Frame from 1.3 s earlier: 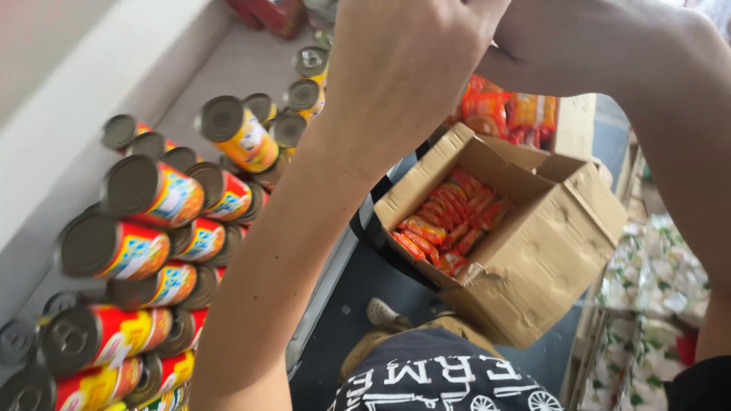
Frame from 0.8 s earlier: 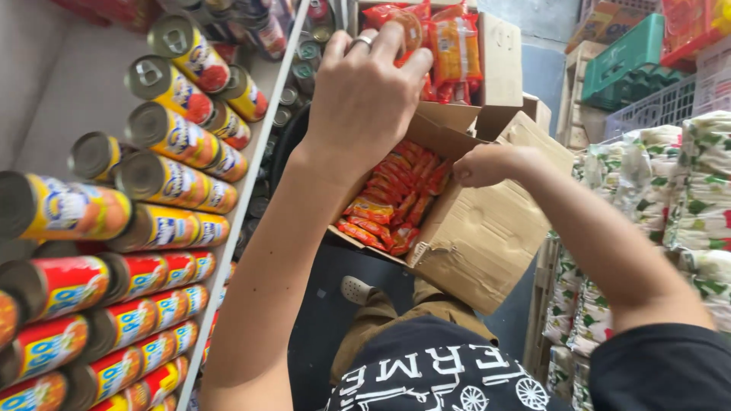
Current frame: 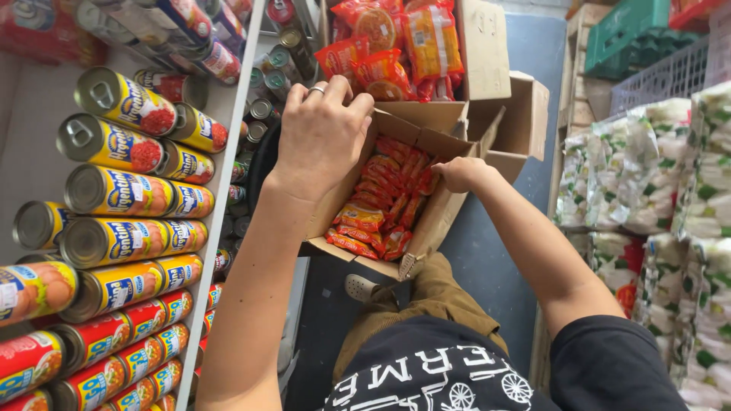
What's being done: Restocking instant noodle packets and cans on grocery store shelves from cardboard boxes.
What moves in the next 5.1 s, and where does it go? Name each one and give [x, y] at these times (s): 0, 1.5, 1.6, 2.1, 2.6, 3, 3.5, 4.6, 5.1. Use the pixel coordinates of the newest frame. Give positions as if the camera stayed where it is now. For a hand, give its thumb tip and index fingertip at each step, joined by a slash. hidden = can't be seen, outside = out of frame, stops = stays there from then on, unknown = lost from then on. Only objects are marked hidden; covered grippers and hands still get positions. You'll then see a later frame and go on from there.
open cardboard box with rows of noodle packets: [388, 192] [365, 201] stops
orange Pancit Canton noodle packet: [432, 42] [293, 80] [266, 97] [171, 208] [96, 264] [41, 410] outside hidden hidden
left hand: [367, 120]/[360, 112] [332, 129]/[272, 85] [319, 130]/[254, 80] [208, 223]/[200, 207] [157, 284]/[125, 269] [159, 326]/[106, 303] outside unknown
right hand: [451, 181]/[433, 168] [318, 47]/[314, 35] [298, 67]/[296, 57] [205, 120]/[171, 69] [167, 248]/[141, 224] [97, 337]/outside unknown

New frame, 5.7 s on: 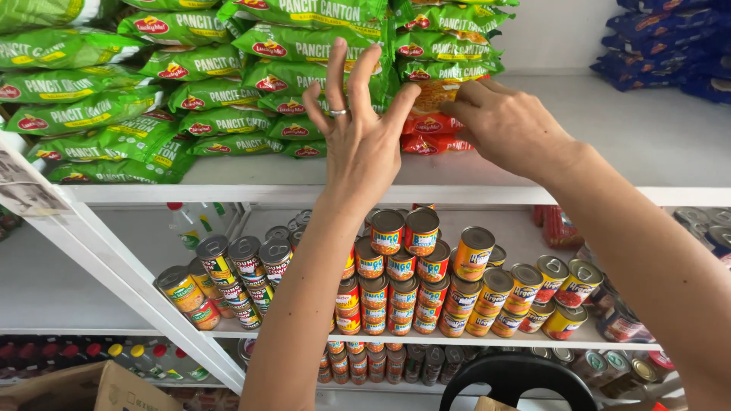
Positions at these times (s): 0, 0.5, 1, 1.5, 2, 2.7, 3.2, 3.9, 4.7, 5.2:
orange Pancit Canton noodle packet: [440, 108] [449, 129] stops
orange Pancit Canton noodle packet: outside outside outside outside outside [704, 408] [622, 365] [573, 334] [597, 263] [572, 201]
left hand: [390, 115]/[413, 94] [399, 110]/[415, 99] [561, 203]/[581, 196] [691, 393]/outside outside outside/[605, 393] [610, 379]/[596, 349] [550, 329]/[543, 306] [569, 290]/[537, 247] [491, 195]/[481, 153]
right hand: [460, 134]/[448, 110] [525, 123]/[511, 113] [663, 207]/[653, 205] outside outside outside [705, 383]/[692, 365] [635, 329]/[635, 338] [605, 326]/[653, 335] [576, 240]/[604, 210]

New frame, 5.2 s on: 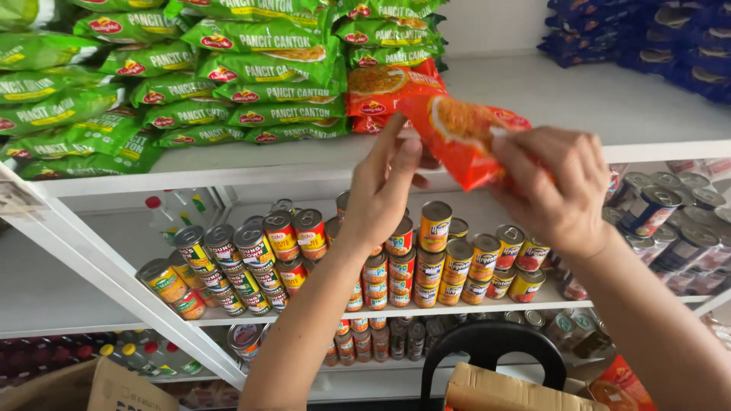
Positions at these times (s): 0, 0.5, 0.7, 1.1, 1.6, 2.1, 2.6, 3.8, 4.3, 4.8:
orange Pancit Canton noodle packet: [468, 137] [370, 61] [355, 62] [361, 68] [369, 74] [359, 74] [355, 73] [393, 68] hidden hidden
left hand: [417, 145]/[413, 112] [393, 140]/[386, 134] [392, 140]/[384, 139] [371, 135]/[370, 129] [346, 137]/[349, 138] [337, 126]/[340, 133] [363, 125]/[361, 133] [480, 167]/[467, 160] [580, 278]/[562, 266] [626, 384]/[650, 356]
right hand: [489, 178]/[496, 144] [406, 73]/[391, 41] [391, 73]/[375, 48] [390, 78]/[376, 60] [348, 52]/[343, 41] [339, 55]/[340, 49] [337, 53]/[340, 41] [481, 87]/[475, 73] [613, 265]/[603, 235] [673, 365]/[664, 346]

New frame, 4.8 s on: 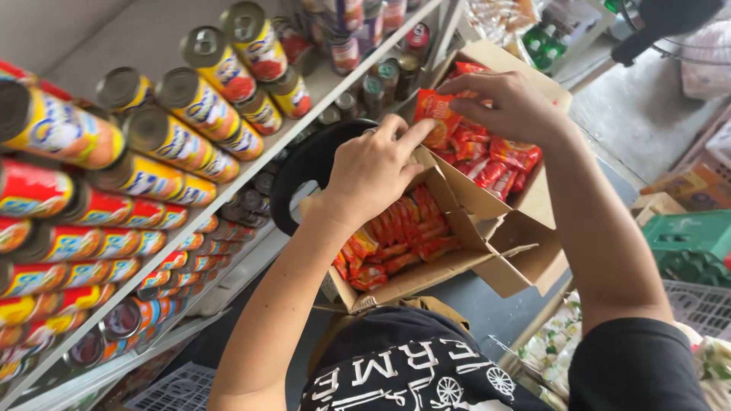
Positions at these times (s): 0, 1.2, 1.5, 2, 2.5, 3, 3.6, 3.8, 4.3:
orange Pancit Canton noodle packet: [436, 114] [427, 113] [421, 89] [361, 134] [310, 154] [281, 172] [257, 163] [240, 161] [219, 153]
left hand: [421, 168]/[428, 124] [381, 162]/[377, 145] [389, 153]/[366, 131] [344, 154]/[342, 136] [238, 172]/[240, 151] [197, 179]/[207, 185] [167, 210]/[193, 180] [209, 205]/[212, 156] [197, 172]/[183, 137]
right hand: [455, 108]/[443, 91] [434, 113]/[433, 109] [450, 92]/[439, 89] [410, 92]/[399, 72] [326, 100]/[333, 101] [276, 128]/[290, 121] [243, 105]/[261, 99] [240, 81]/[261, 83] [263, 126]/[252, 95]

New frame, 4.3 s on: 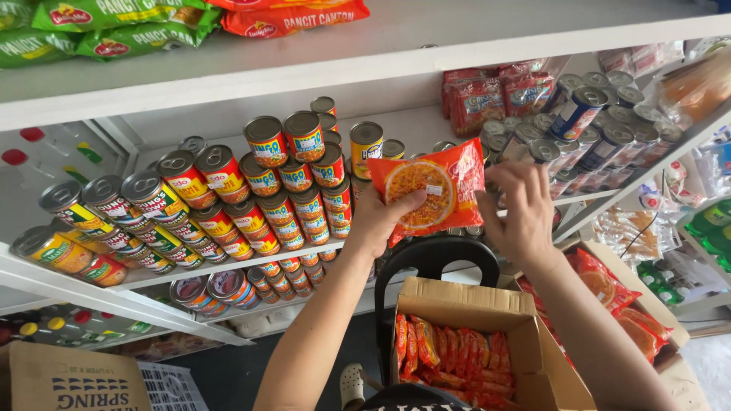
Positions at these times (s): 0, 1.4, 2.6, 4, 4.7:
orange Pancit Canton noodle packet: [428, 192] outside outside hidden hidden
left hand: [421, 193]/[416, 173] [233, 44]/outside [230, 44]/[229, 2] [287, 65]/[305, 40] [582, 284]/[615, 265]
right hand: [479, 190]/[493, 171] outside outside [377, 34]/outside [635, 286]/[624, 252]

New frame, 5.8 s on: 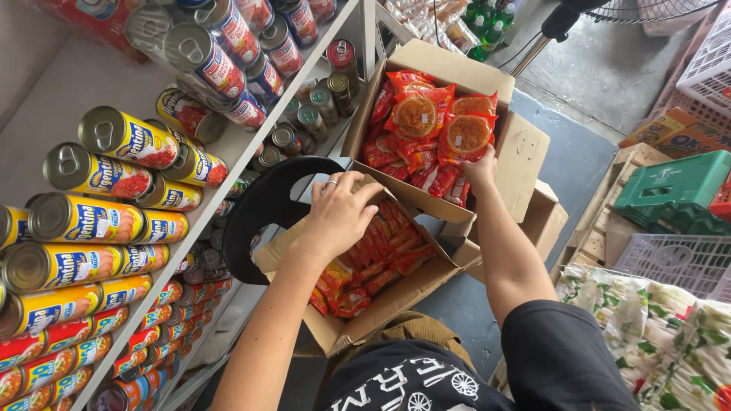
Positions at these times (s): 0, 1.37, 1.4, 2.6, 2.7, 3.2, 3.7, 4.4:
orange Pancit Canton noodle packet: [467, 134] [220, 234] [207, 238] [124, 250] [94, 266] outside hidden hidden
left hand: [374, 209]/[378, 187] [211, 259]/[198, 236] [197, 265]/[183, 243] [137, 288]/[135, 261] [102, 304]/[101, 268] outside unknown
right hand: [465, 162]/[492, 143] [225, 171]/[219, 152] [216, 168]/[210, 150] [152, 205]/[167, 198] [135, 220]/[146, 208] outside unknown

